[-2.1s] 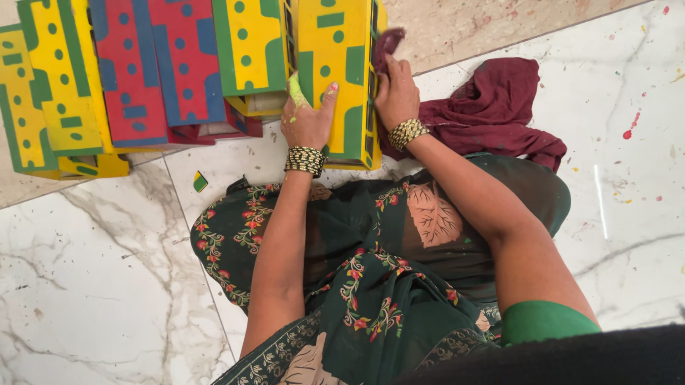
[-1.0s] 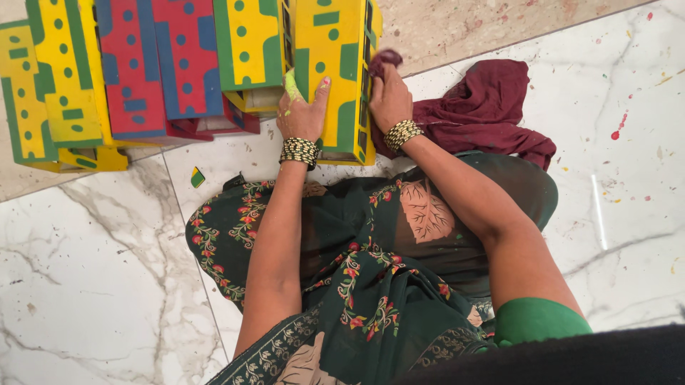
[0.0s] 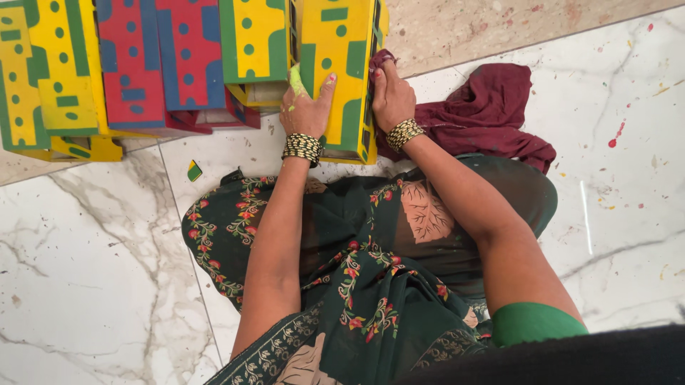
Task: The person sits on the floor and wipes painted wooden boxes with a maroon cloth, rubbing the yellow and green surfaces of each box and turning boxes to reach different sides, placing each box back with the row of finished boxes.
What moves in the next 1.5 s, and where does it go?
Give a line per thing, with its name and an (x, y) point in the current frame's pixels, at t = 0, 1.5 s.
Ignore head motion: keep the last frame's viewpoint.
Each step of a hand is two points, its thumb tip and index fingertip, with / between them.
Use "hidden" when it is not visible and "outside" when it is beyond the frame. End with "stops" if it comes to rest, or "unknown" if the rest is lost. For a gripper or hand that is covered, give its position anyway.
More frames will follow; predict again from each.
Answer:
yellow and green wooden box: (338, 75) (347, 101)
left hand: (333, 77)/(302, 64) (348, 77)/(314, 60)
right hand: (378, 69)/(380, 66) (352, 106)/(347, 62)

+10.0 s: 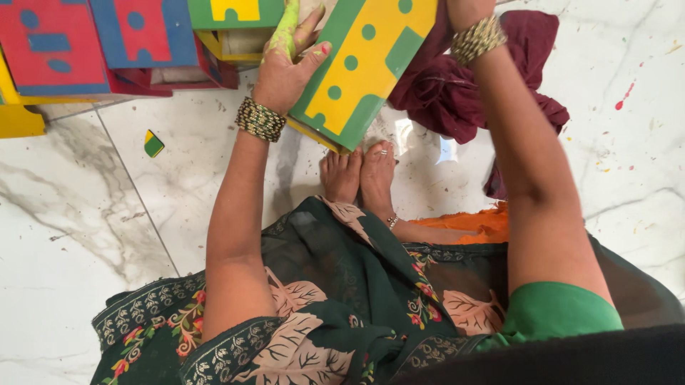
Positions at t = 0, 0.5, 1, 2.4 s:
yellow and green wooden box: (366, 62) (356, 57) (353, 56) (475, 8)
maroon cloth: hidden hidden (490, 88) (498, 110)
left hand: (325, 49)/outside (332, 60)/outside (329, 78)/(315, 7) (351, 34)/(348, 28)

